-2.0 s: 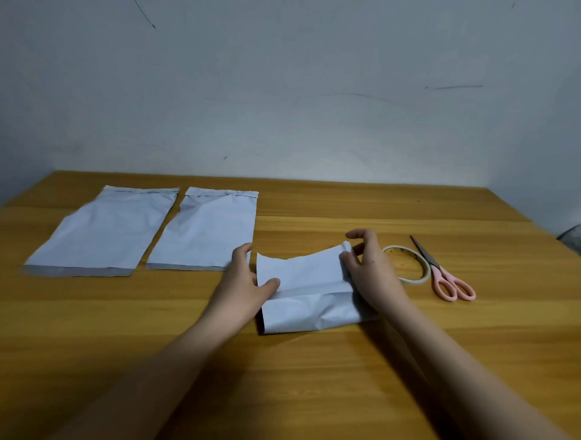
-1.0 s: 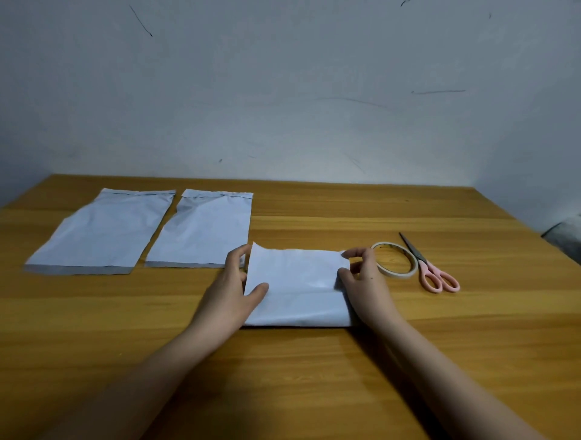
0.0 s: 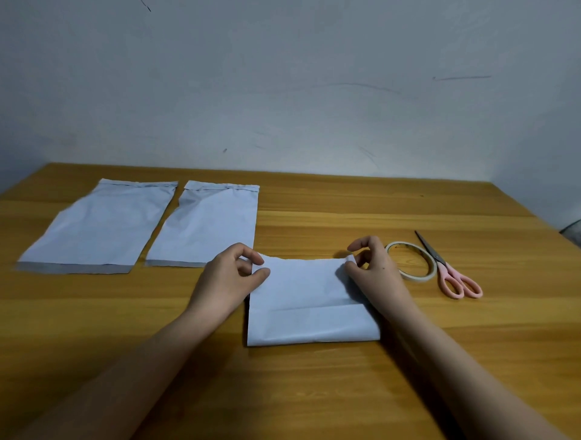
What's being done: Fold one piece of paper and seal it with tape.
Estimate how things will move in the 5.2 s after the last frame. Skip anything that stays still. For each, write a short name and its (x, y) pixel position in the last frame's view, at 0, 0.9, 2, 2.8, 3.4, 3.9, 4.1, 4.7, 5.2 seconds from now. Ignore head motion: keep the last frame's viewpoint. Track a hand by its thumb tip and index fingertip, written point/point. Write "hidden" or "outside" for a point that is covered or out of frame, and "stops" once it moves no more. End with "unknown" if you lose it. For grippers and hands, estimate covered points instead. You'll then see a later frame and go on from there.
left hand: (268, 265)/(260, 262) (267, 280)/(262, 273) (266, 273)/(249, 258) (266, 275)/(251, 259) (252, 276)/(260, 260) (248, 302)/(262, 277) (246, 307)/(266, 265) (247, 302)/(260, 263) (268, 285)/(275, 261)
right hand: (345, 260)/(349, 250) (349, 270)/(349, 262) (345, 267)/(346, 262) (345, 269)/(347, 261) (345, 268)/(349, 260) (345, 266)/(348, 260) (349, 259)/(359, 250) (234, 303)/(247, 266) (273, 298)/(283, 271)

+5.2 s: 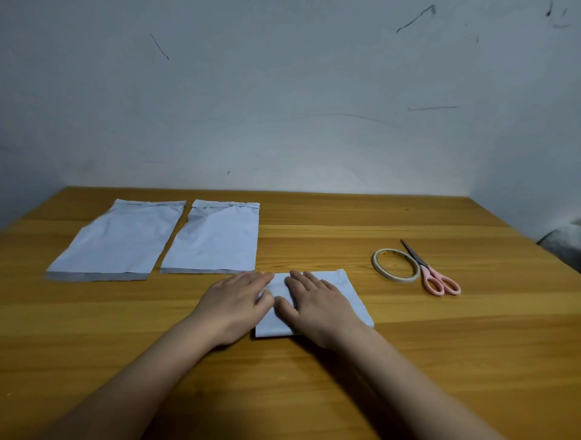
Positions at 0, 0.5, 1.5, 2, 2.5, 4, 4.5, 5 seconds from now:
left hand: (272, 284)/(277, 264) (278, 290)/(280, 269) (266, 296)/(273, 267) (266, 301)/(271, 268) (268, 302)/(268, 265) (270, 304)/(269, 268) (275, 288)/(274, 269) (267, 283)/(269, 268)
right hand: (276, 296)/(284, 274) (309, 293)/(325, 271) (273, 292)/(267, 270) (261, 292)/(256, 267) (283, 292)/(292, 273) (315, 291)/(329, 270) (315, 291)/(331, 269) (332, 281)/(331, 266)

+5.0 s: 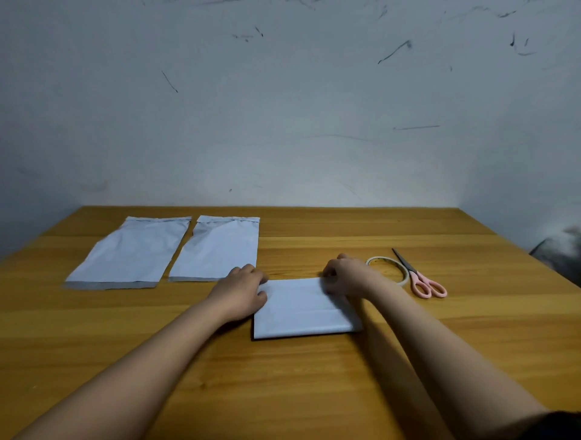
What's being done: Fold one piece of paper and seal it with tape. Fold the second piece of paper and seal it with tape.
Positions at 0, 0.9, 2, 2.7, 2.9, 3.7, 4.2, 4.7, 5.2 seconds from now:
white paper mailer bag: (301, 308) (303, 286) (300, 238) stops
left hand: (265, 288)/(267, 275) (286, 280)/(269, 257) (275, 237)/(269, 225) (295, 245)/(292, 229) (301, 250)/(296, 231) (259, 236)/(254, 221) (202, 238)/(189, 225) (204, 227)/(190, 221) (206, 227)/(191, 226)
right hand: (325, 286)/(325, 273) (323, 258)/(322, 259) (319, 231)/(328, 228) (307, 239)/(306, 230) (303, 241)/(303, 233) (282, 234)/(284, 231) (239, 237)/(247, 227) (233, 222)/(236, 227) (246, 229)/(249, 226)

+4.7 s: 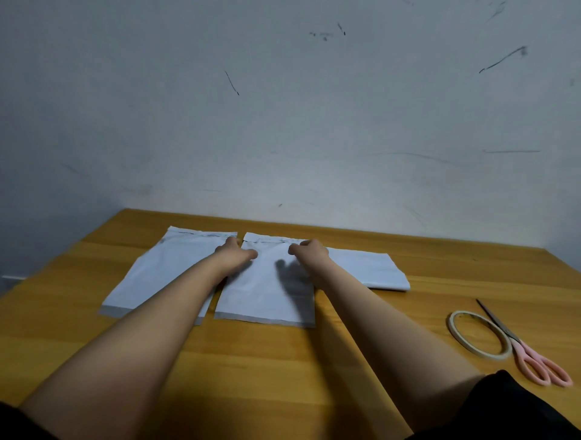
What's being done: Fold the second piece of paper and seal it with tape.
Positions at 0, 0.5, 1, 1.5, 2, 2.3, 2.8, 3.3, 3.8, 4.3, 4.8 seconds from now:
white paper mailer bag: (268, 279) (269, 278) (269, 285) (282, 306) (361, 363) (396, 392) (389, 412) (382, 412) (390, 418) (398, 432) (399, 436)
left hand: (255, 252)/(238, 241) (256, 251)/(238, 246) (253, 253)/(255, 245) (258, 269)/(263, 256) (340, 316)/(346, 302) (369, 348)/(370, 327) (347, 391)/(338, 361) (387, 367)/(383, 327) (386, 375)/(373, 322) outside/(386, 434) outside
right hand: (289, 250)/(292, 255) (303, 258)/(306, 256) (297, 258)/(291, 250) (313, 278)/(305, 259) (396, 324)/(388, 301) (434, 354)/(423, 327) (433, 365)/(431, 346) (390, 352)/(386, 322) (390, 357)/(388, 319) outside/(397, 420) outside

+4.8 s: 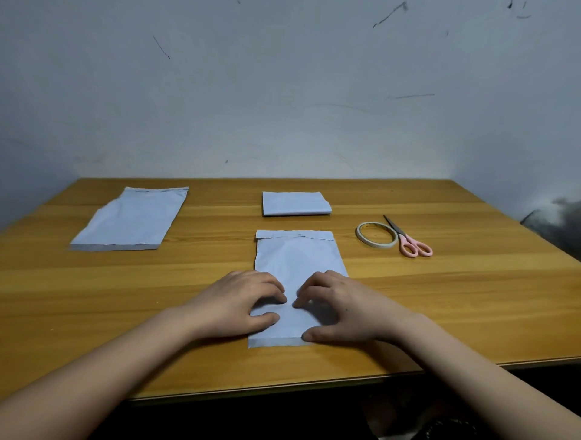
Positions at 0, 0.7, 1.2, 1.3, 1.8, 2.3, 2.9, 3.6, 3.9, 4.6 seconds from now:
white paper mailer bag: (298, 286) (295, 281) (298, 256) (300, 252) (294, 242) (295, 249) (293, 256) (290, 256) (287, 261) (295, 260)
left hand: (283, 311)/(291, 296) (243, 295)/(271, 282) (271, 258)/(275, 253) (276, 250)/(272, 249) (265, 237)/(267, 238) (266, 243)/(264, 251) (266, 248)/(246, 218) (252, 250)/(249, 229) (254, 256)/(249, 234) (298, 262)/(295, 237)
right hand: (302, 335)/(292, 302) (301, 298)/(306, 301) (329, 217)/(315, 243) (355, 207)/(323, 232) (333, 240)/(326, 230) (328, 232)/(329, 237) (329, 238)/(332, 229) (328, 241)/(328, 228) (327, 245)/(326, 229) (324, 238)/(325, 229)

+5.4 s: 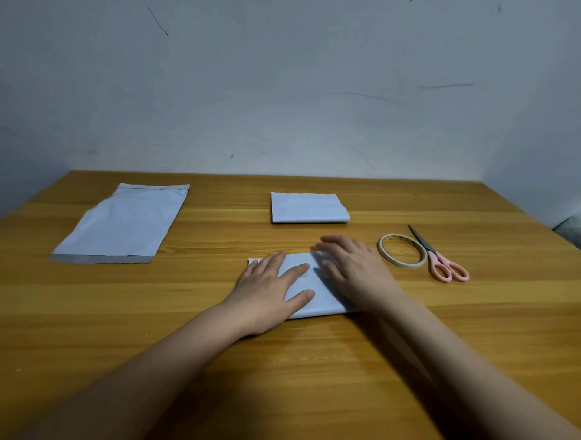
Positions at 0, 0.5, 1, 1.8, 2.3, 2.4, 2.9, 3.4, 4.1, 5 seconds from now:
left hand: (312, 289)/(310, 259) (271, 271)/(267, 244) (279, 264)/(281, 233) (270, 264)/(272, 256) (267, 271)/(268, 271) (277, 262)/(268, 268) (277, 272)/(272, 261) (286, 267)/(283, 270) (277, 270)/(271, 272) (264, 266)/(267, 262)
right hand: (320, 256)/(315, 240) (310, 273)/(307, 241) (310, 268)/(301, 238) (331, 261)/(329, 257) (333, 277)/(329, 275) (332, 283)/(330, 281) (308, 268)/(311, 263) (305, 268)/(309, 267) (315, 260)/(324, 266) (324, 261)/(324, 258)

